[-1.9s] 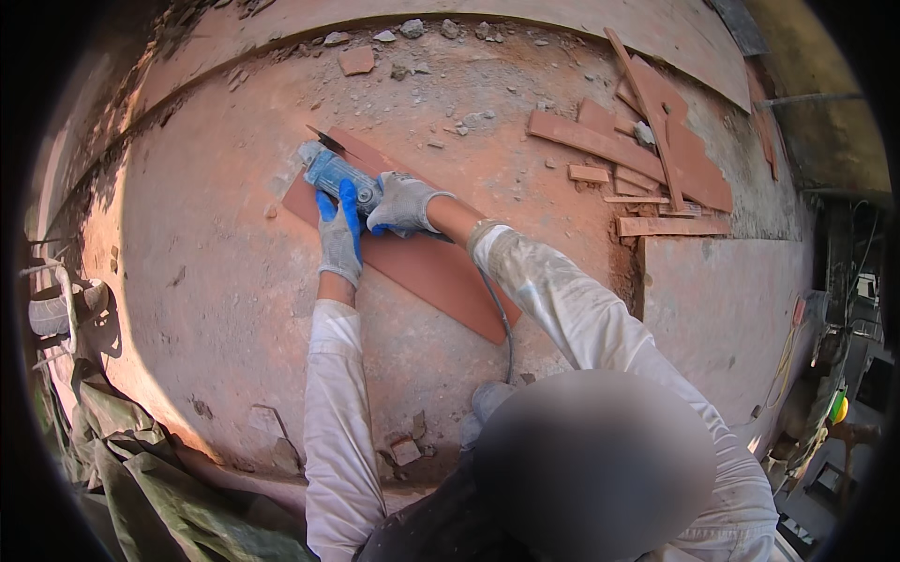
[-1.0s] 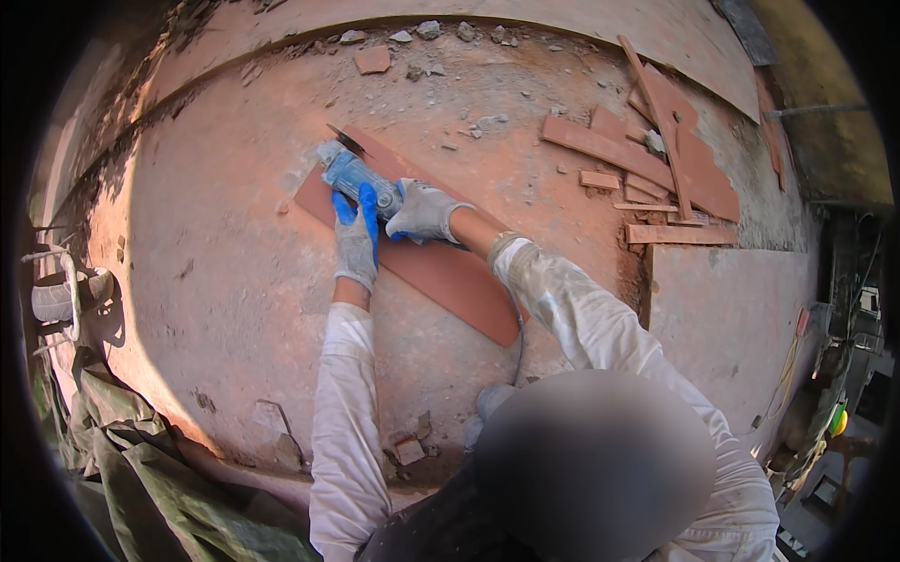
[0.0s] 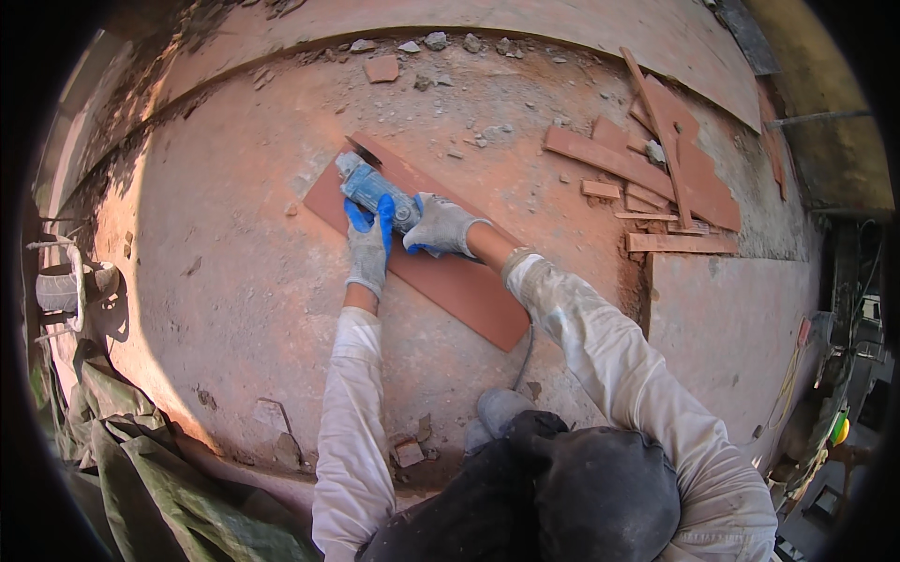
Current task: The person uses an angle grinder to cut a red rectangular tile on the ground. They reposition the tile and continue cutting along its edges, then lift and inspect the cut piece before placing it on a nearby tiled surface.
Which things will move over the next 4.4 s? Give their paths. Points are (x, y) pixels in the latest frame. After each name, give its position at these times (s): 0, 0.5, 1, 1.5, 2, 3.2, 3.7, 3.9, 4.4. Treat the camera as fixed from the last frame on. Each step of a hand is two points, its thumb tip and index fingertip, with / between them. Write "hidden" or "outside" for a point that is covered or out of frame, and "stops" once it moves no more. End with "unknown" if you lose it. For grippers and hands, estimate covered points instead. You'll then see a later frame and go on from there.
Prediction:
blue angle grinder: (374, 188) (379, 192) (382, 194) (383, 196) (386, 198) (390, 202) (400, 209) stops
left hand: (387, 195)/(363, 186) (394, 199)/(364, 188) (394, 199)/(364, 189) (397, 204)/(359, 191) (399, 205)/(356, 195) (405, 210)/(370, 199) (415, 216)/(384, 204) (418, 218)/(386, 207) (413, 215)/(374, 201)
right hand: (411, 245)/(420, 224) (418, 250)/(425, 227) (423, 253)/(430, 230) (424, 257)/(432, 231) (426, 257)/(434, 233) (430, 263)/(437, 235) (442, 270)/(448, 246) stops

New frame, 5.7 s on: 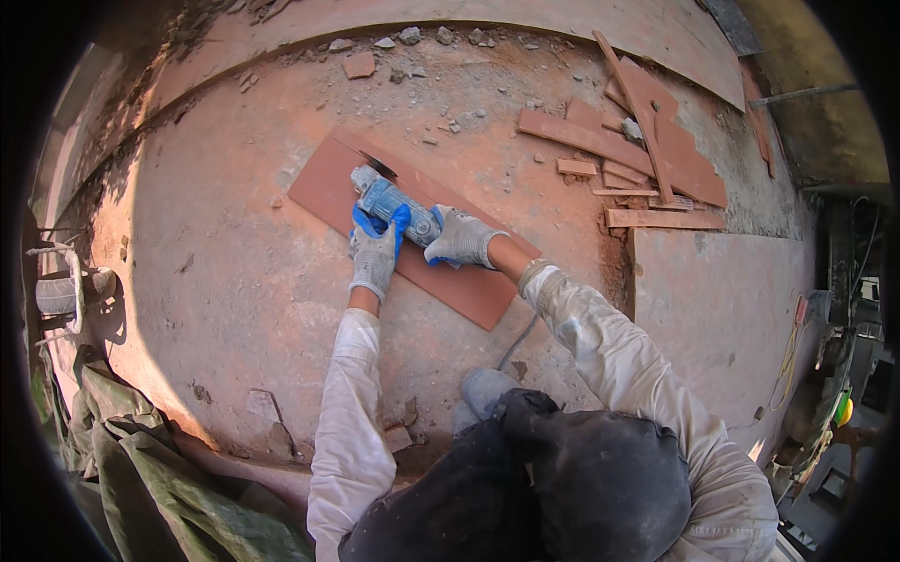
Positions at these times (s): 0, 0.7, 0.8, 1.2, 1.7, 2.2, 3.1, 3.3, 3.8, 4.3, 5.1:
blue angle grinder: (390, 202) (394, 205) (396, 207) (400, 210) (405, 211) (409, 216) (422, 223) (424, 225) (428, 227) (432, 229) (440, 235)
left hand: (406, 210)/(371, 204) (408, 217)/(374, 213) (410, 218)/(377, 215) (415, 220)/(380, 218) (417, 222)/(380, 219) (426, 229)/(384, 220) (437, 236)/(387, 223) (440, 239)/(392, 225) (442, 241)/(395, 227) (447, 243)/(393, 226) (454, 250)/(395, 233)
right hand: (433, 256)/(438, 236) (438, 261)/(443, 238) (440, 262)/(445, 239) (446, 266)/(451, 239) (449, 267)/(453, 242) (454, 273)/(459, 243) (466, 279)/(466, 248) (469, 283)/(472, 254) (472, 283)/(473, 255) (474, 285)/(476, 259) (483, 292)/(485, 258)

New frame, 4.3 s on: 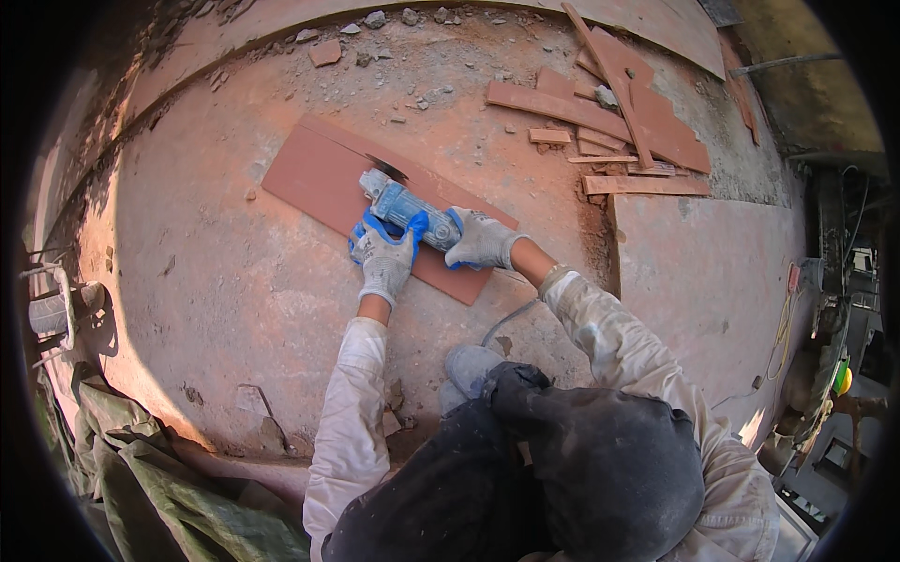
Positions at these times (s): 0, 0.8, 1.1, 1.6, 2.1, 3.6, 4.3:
blue angle grinder: (405, 208) (414, 214) (410, 212) (410, 213) (422, 221) (425, 224) (436, 230)
left hand: (421, 221)/(367, 209) (429, 228)/(369, 215) (423, 222)/(373, 213) (425, 227)/(371, 213) (439, 235)/(380, 218) (439, 238)/(379, 222) (452, 241)/(387, 225)
right hand: (451, 261)/(452, 234) (461, 268)/(461, 234) (456, 265)/(455, 233) (458, 268)/(458, 235) (470, 274)/(470, 236) (475, 275)/(475, 241) (484, 280)/(483, 243)

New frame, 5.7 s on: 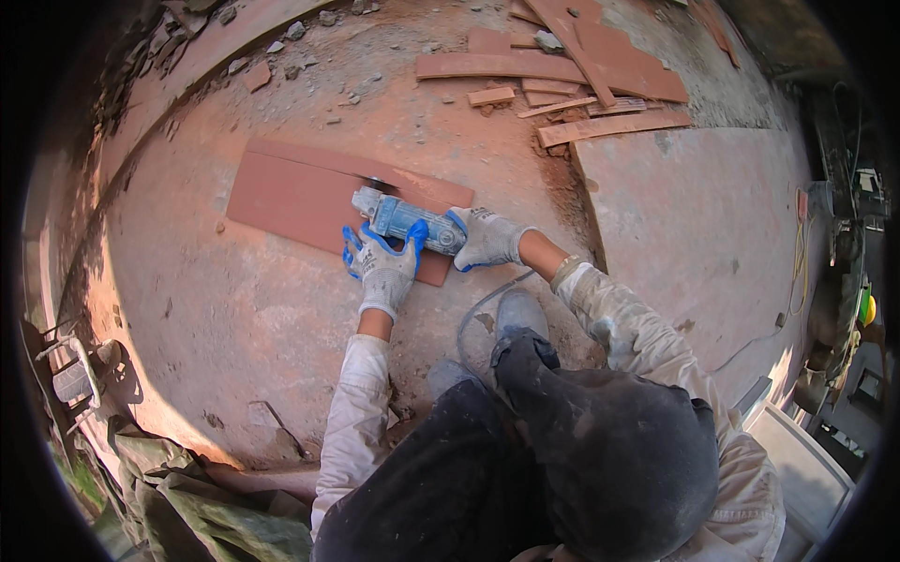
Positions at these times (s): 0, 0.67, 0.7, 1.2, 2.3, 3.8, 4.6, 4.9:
blue angle grinder: (404, 219) (414, 223) (414, 223) (416, 223) (423, 224) (434, 226) (442, 230) (447, 231)
left hand: (423, 229)/(357, 224) (432, 234)/(366, 226) (432, 234)/(366, 226) (435, 236)/(369, 226) (440, 235)/(379, 227) unknown
right hand: (461, 265)/(454, 226) (471, 269)/(465, 233) (472, 269)/(466, 233) (473, 268)/(463, 225) (480, 269)/(470, 222) (490, 272)/(481, 238) (499, 274)/(488, 241) (503, 275)/(493, 245)

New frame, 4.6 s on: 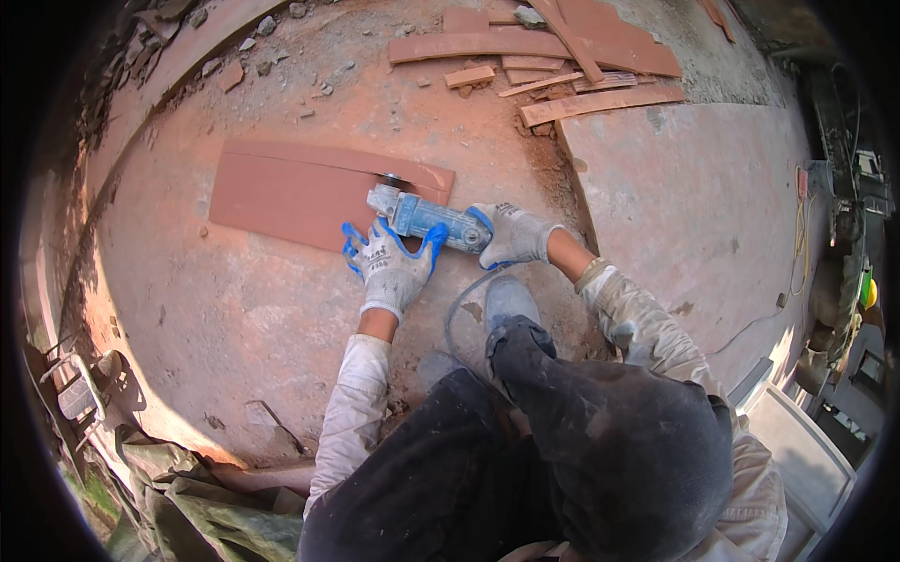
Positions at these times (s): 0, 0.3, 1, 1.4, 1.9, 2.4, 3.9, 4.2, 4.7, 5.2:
blue angle grinder: (425, 218) (430, 219) (429, 218) (433, 219) (438, 220) (443, 221) (462, 224) stops
left hand: (442, 234)/(378, 219) (447, 237)/(383, 220) (448, 234)/(387, 218) (451, 237)/(386, 221) (454, 239)/(391, 222) (460, 241)/(394, 222) (472, 246)/(405, 221) stops
right hand: (486, 261)/(474, 227) (490, 262)/(479, 231) (492, 262)/(481, 233) (492, 260)/(481, 227) (495, 262)/(485, 228) (502, 264)/(492, 230) (514, 268)/(501, 225) (517, 264)/(503, 226) stops

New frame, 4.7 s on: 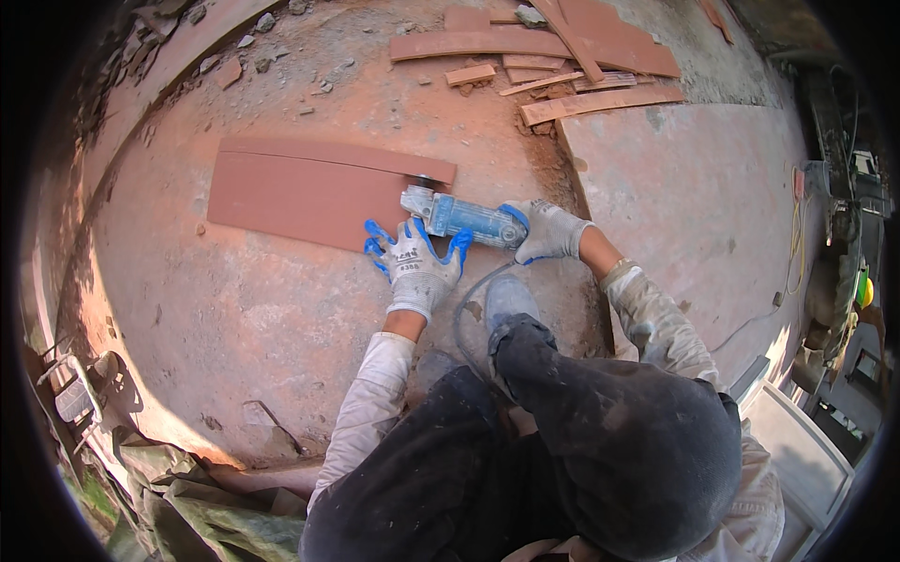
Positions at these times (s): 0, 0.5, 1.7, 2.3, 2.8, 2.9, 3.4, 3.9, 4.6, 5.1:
blue angle grinder: (463, 218) (464, 218) (472, 221) (498, 237) (473, 171) (467, 162) (529, 122) (526, 121) (612, 126) (652, 158)
left hand: (467, 239)/(410, 219) (469, 240)/(411, 218) (473, 242)/(417, 218) (485, 255)/(436, 228) (531, 248)/(496, 203) (536, 264)/(486, 196) (542, 278)/(519, 225) (528, 265)/(511, 220) (489, 240)/(455, 195) (447, 245)/(401, 189)
right hand: (520, 258)/(506, 223) (521, 258)/(507, 223) (527, 261)/(512, 227) (539, 279)/(523, 232) (504, 259)/(498, 188) (495, 258)/(485, 189) (518, 236)/(510, 175) (517, 211)/(507, 170) (585, 202)/(597, 172) (632, 200)/(668, 186)

